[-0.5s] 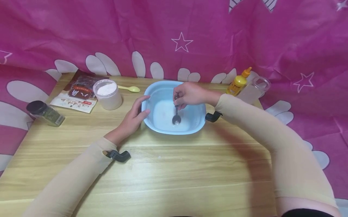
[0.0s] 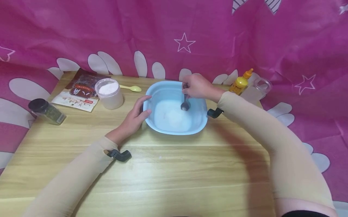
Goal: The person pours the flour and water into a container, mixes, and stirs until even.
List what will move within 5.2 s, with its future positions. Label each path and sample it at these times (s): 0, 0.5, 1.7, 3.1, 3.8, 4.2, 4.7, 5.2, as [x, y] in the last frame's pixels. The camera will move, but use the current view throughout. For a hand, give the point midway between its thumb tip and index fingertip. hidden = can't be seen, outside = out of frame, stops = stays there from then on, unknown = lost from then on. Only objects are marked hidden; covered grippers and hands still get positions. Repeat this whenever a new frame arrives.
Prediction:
dark metal stirring spoon: [185, 99] [173, 103] [190, 97] [215, 91] [225, 98] [232, 102] [233, 105] [226, 112]
right hand: [179, 91] [169, 98] [189, 94] [219, 88] [228, 94] [234, 99] [233, 103] [224, 113]

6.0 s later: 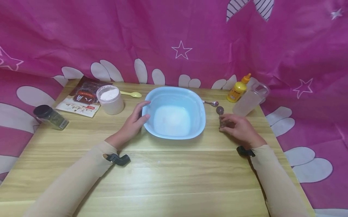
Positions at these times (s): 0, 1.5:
right hand: [217, 126] [216, 116]

